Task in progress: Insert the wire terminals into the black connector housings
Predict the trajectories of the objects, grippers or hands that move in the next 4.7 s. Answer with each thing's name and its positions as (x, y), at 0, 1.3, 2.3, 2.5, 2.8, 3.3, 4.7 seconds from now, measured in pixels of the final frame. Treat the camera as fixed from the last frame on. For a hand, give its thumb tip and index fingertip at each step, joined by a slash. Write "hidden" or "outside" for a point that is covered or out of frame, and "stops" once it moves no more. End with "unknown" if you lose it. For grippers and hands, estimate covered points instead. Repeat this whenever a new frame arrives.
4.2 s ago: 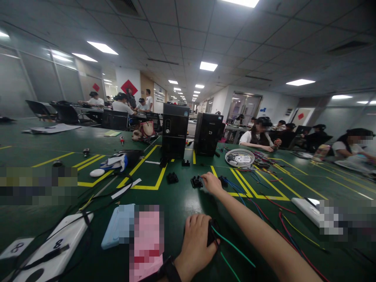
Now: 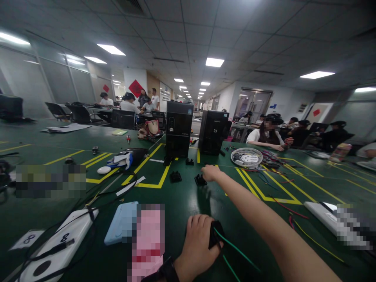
green wire: (237, 249) (228, 245) hidden hidden hidden (270, 210) (206, 177)
left hand: (219, 244)/(217, 225) (216, 242)/(216, 225) (219, 246)/(221, 226) (219, 246)/(218, 225) (218, 245)/(216, 224) (224, 254)/(216, 226) (208, 229)/(216, 234)

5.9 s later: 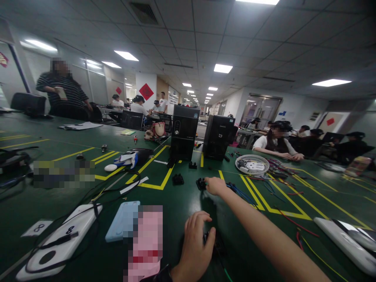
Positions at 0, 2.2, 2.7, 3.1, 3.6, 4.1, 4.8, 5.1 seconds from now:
yellow-green wire with black sleeve: (227, 275) hidden (233, 275) (236, 276) (236, 277) (238, 274) (232, 278) (236, 276)
left hand: (209, 229)/(212, 223) (220, 260)/(216, 232) (221, 260)/(219, 235) (219, 259)/(218, 235) stops

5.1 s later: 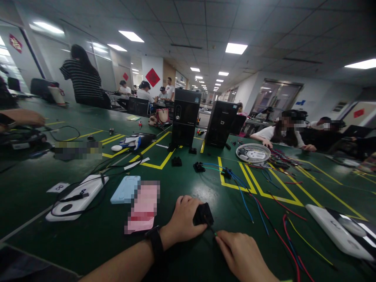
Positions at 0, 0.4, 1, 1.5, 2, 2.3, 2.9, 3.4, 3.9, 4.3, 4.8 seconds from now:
right hand: (220, 236)/(219, 246) (217, 243)/(211, 246) (217, 241)/(211, 244) (216, 243)/(209, 244) (216, 242)/(208, 240) (221, 235)/(212, 231) (221, 236)/(215, 236) (221, 236)/(214, 237) (221, 236)/(211, 229) (217, 243)/(207, 234) (217, 242)/(208, 236)

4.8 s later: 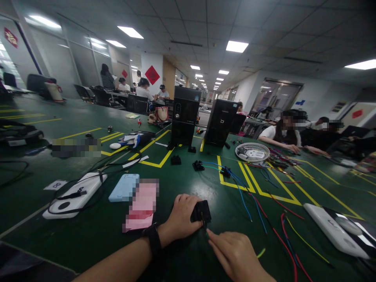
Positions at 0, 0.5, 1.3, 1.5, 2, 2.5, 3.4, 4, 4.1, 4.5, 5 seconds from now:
yellow-green wire with black sleeve: (209, 237) (209, 236) (209, 238) (213, 233) (209, 238) (213, 230) (207, 238) (234, 218) (239, 215) (244, 203) (214, 167)
left hand: (202, 222)/(203, 205) (202, 223)/(204, 205) (201, 221)/(203, 204) (202, 220)/(203, 203) (200, 220)/(202, 203) (202, 221)/(203, 204) (202, 221)/(203, 203) (203, 222)/(203, 202) (203, 221)/(202, 202) (202, 220)/(201, 196) (201, 220)/(202, 196)
right hand: (216, 240)/(206, 234) (215, 241)/(206, 235) (213, 243)/(208, 245) (218, 236)/(212, 235) (214, 241)/(206, 239) (221, 237)/(211, 232) (216, 246)/(204, 240) unknown

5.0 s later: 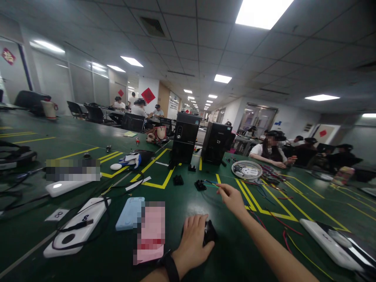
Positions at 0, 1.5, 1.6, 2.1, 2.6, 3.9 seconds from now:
yellow-green wire with black sleeve: (219, 186) (208, 182) (208, 182) (207, 183) hidden (225, 183)
right hand: (219, 187)/(216, 186) (206, 184)/(207, 181) (206, 184)/(207, 181) (204, 185)/(205, 181) (202, 184)/(203, 180) (201, 183)/(201, 180)

